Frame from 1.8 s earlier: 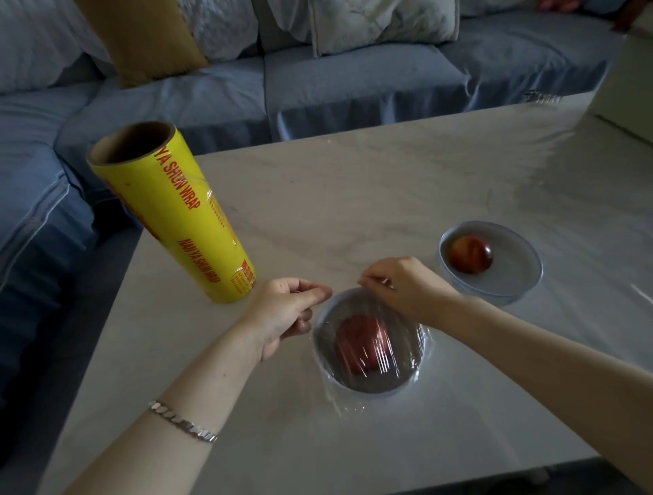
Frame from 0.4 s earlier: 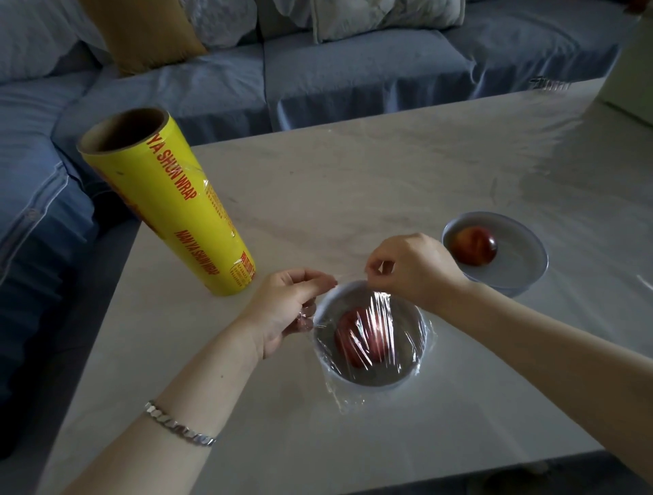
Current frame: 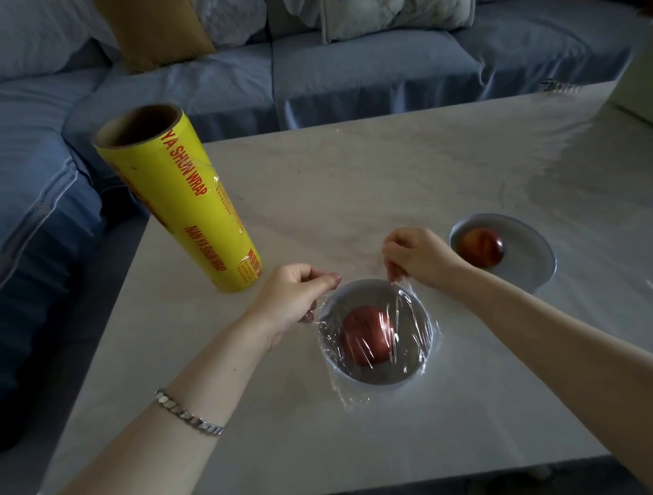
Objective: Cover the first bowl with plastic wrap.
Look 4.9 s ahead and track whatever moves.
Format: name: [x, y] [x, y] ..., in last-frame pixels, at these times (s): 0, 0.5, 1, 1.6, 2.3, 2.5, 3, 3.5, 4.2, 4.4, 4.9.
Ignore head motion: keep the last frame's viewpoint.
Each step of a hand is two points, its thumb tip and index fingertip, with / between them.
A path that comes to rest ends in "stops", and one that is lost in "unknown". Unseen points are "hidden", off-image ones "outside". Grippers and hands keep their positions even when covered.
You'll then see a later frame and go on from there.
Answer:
sheet of clear plastic wrap: [377, 333] [378, 332] [380, 331] [378, 334] [373, 337] [375, 337] [391, 324] [386, 329] [381, 333] [384, 326] [376, 320]
left hand: [340, 274]/[335, 286] [337, 282]/[318, 299] [313, 272]/[322, 295] [287, 271]/[297, 270] [315, 303]/[310, 309] [317, 291]/[298, 278] [420, 384]/[362, 264] [422, 380]/[362, 264] [390, 393]/[375, 273] [392, 391]/[374, 271] [409, 361]/[350, 265]
right hand: [385, 251]/[384, 261] [361, 254]/[392, 264] [365, 273]/[401, 265] [371, 249]/[399, 269] [392, 260]/[411, 296] [384, 281]/[390, 301] [397, 253]/[406, 264] [399, 279]/[401, 299] [418, 258]/[420, 275] [415, 248]/[422, 261] [418, 267]/[419, 292]

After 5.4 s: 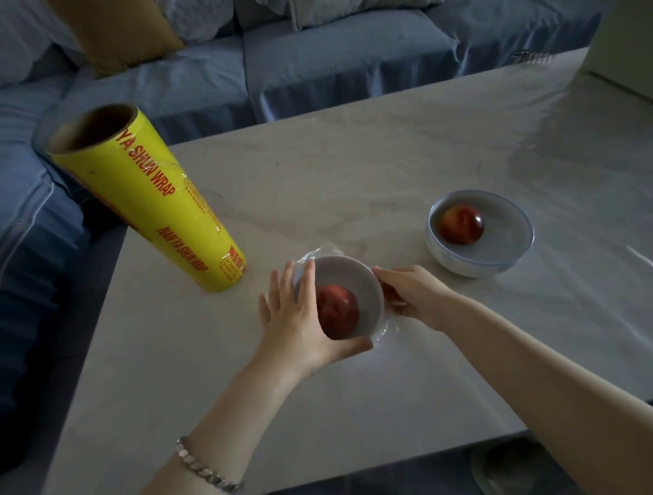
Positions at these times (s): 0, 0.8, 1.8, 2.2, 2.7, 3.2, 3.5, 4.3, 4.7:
pale bowl with a red nectarine: [336, 303] [337, 302] [330, 304] [332, 300] [331, 303] [323, 312] [325, 309] [319, 316] [333, 331]
sheet of clear plastic wrap: [341, 300] [347, 300] [340, 302] [346, 297] [347, 301] [329, 309] [335, 303] [326, 316] [337, 328]
left hand: [373, 338]/[306, 250] [375, 342]/[330, 242] [353, 357]/[333, 244] [356, 354]/[333, 243] [377, 332]/[306, 252] [361, 361]/[325, 254] [364, 354]/[331, 252] [303, 291]/[279, 277] [292, 275]/[298, 306]
right hand: [366, 270]/[368, 285] [399, 247]/[400, 259] [386, 260]/[383, 273] [397, 243]/[402, 255] [417, 257]/[408, 289] [358, 279]/[353, 306] [385, 253]/[381, 270] [390, 274]/[387, 303] [370, 305]/[367, 318]

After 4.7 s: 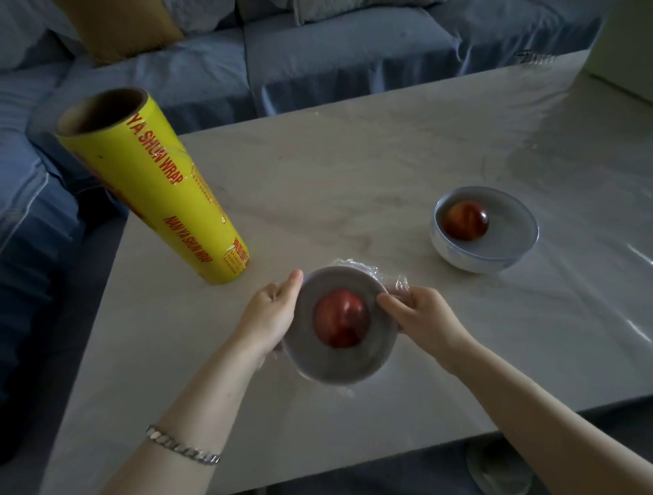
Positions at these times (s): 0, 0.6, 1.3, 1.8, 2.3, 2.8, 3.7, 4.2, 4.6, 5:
pale bowl with a red nectarine: [340, 324] [360, 348] [366, 355] [365, 357] [364, 357] [340, 348] [363, 358] stops
sheet of clear plastic wrap: [344, 320] [363, 347] [374, 347] [367, 366] [365, 365] [341, 351] [369, 354] [364, 366] [364, 369] [361, 365]
left hand: [299, 267]/[304, 298] [344, 299]/[335, 294] [347, 322]/[342, 308] [355, 331]/[368, 297] [350, 334]/[354, 305] [311, 300]/[321, 297] [364, 305]/[362, 299] [356, 323]/[355, 301] [357, 326]/[367, 305] [350, 319]/[358, 303]
right hand: [377, 298]/[373, 311] [376, 297]/[375, 299] [366, 253]/[371, 262] [363, 314]/[362, 317] [358, 365]/[349, 309] [357, 312]/[362, 314] [387, 259]/[391, 270] [352, 283]/[358, 294] [357, 304]/[368, 304] [366, 336]/[354, 310]

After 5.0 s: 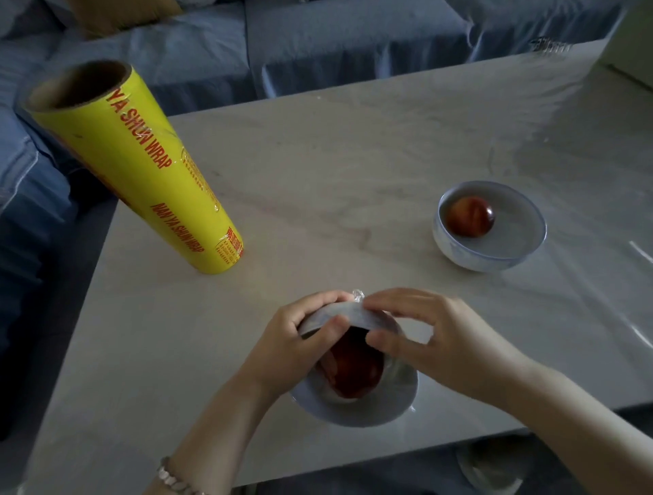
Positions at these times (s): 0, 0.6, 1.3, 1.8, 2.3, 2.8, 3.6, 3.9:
pale bowl with a red nectarine: [355, 364] [350, 366] [358, 371] [351, 369] [348, 366] [341, 364] [360, 361] [368, 365]
sheet of clear plastic wrap: [356, 368] [351, 372] [360, 377] [354, 372] [350, 370] [343, 370] [362, 362] [370, 366]
left hand: [346, 320]/[356, 302] [331, 315]/[341, 305] [370, 354]/[357, 306] [357, 343]/[350, 307] [350, 335]/[342, 299] [333, 325]/[336, 302] [328, 298]/[342, 309] [342, 297]/[359, 316]
right hand: [363, 339]/[351, 310] [359, 349]/[358, 323] [356, 309]/[376, 328] [366, 294]/[372, 303] [347, 302]/[343, 304] [346, 314]/[336, 315] [376, 309]/[365, 296] [378, 308]/[375, 299]

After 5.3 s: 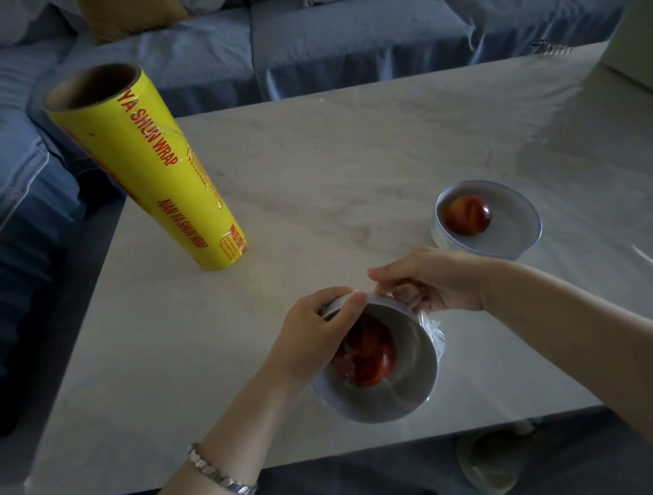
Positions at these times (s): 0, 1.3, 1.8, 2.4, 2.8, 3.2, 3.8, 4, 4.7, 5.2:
pale bowl with a red nectarine: [374, 358] [371, 359] [362, 352] [339, 359] [341, 360] [334, 357] [332, 361] [330, 363] [336, 338] [355, 354]
sheet of clear plastic wrap: [379, 357] [372, 362] [363, 355] [343, 359] [348, 356] [339, 357] [337, 365] [334, 368] [338, 338] [356, 353]
left hand: [368, 297]/[377, 303] [357, 300]/[362, 300] [325, 289]/[348, 288] [335, 295]/[339, 302] [344, 301]/[343, 303] [325, 297]/[331, 304] [318, 312]/[326, 288] [311, 310]/[335, 295] [288, 275]/[312, 287] [344, 285]/[350, 293]
right hand: [362, 277]/[384, 299] [366, 284]/[345, 295] [387, 318]/[371, 288] [358, 290]/[358, 299] [356, 219]/[378, 252] [339, 282]/[349, 294] [333, 292]/[341, 303] [351, 317]/[348, 321] [365, 303]/[361, 319] [373, 309]/[371, 321]

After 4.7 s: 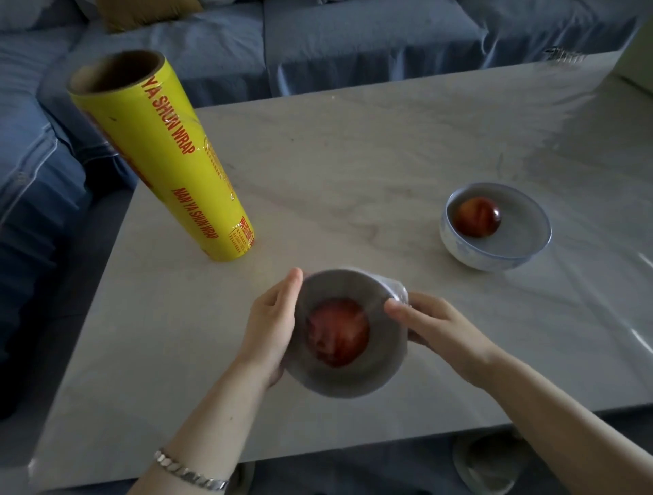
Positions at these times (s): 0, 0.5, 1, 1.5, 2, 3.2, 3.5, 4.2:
pale bowl with a red nectarine: [345, 333] [363, 349] [359, 351] [363, 354] [366, 362] [356, 355] [346, 351] [332, 355]
sheet of clear plastic wrap: [347, 333] [364, 348] [360, 352] [369, 350] [367, 366] [357, 358] [346, 353] [334, 355]
left hand: [298, 268]/[322, 281] [355, 280]/[360, 289] [352, 290]/[348, 293] [359, 297]/[358, 296] [353, 315]/[352, 303] [329, 300]/[342, 299] [331, 279]/[346, 295] [312, 279]/[332, 302]
right hand: [376, 299]/[370, 315] [384, 304]/[379, 317] [375, 307]/[370, 297] [377, 258]/[388, 269] [358, 286]/[363, 293] [371, 314]/[357, 300] [378, 309]/[357, 295] [358, 305]/[360, 309]

